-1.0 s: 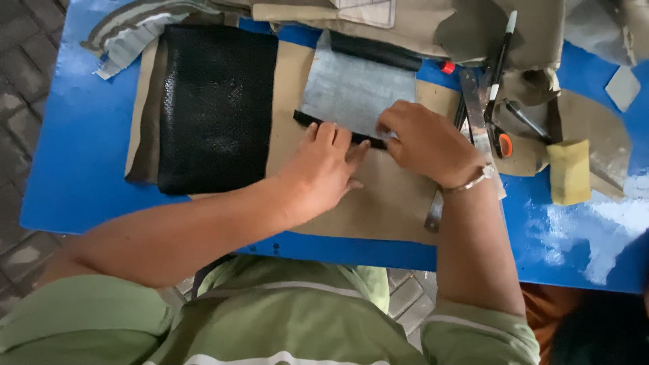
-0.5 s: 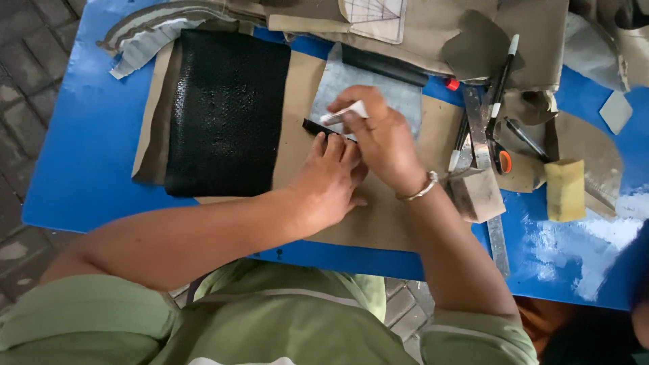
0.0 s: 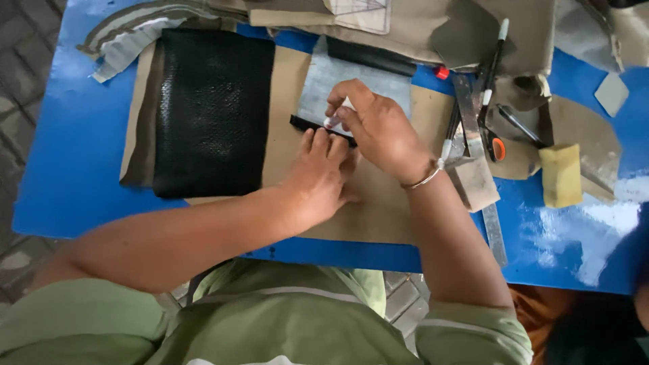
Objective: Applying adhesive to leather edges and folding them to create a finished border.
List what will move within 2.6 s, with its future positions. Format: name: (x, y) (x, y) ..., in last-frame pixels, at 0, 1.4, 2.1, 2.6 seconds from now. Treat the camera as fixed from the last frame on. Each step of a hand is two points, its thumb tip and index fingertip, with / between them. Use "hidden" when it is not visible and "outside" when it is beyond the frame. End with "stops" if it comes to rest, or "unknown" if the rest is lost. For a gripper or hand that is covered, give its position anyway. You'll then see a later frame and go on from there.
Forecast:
small white glue bottle: (341, 113) (330, 108) (364, 124) (425, 122)
left hand: (357, 198)/(355, 154) (355, 196)/(346, 156) (356, 196)/(362, 146) (359, 196)/(363, 142)
right hand: (341, 111)/(332, 99) (330, 109)/(320, 98) (361, 119)/(353, 114) (423, 124)/(419, 121)

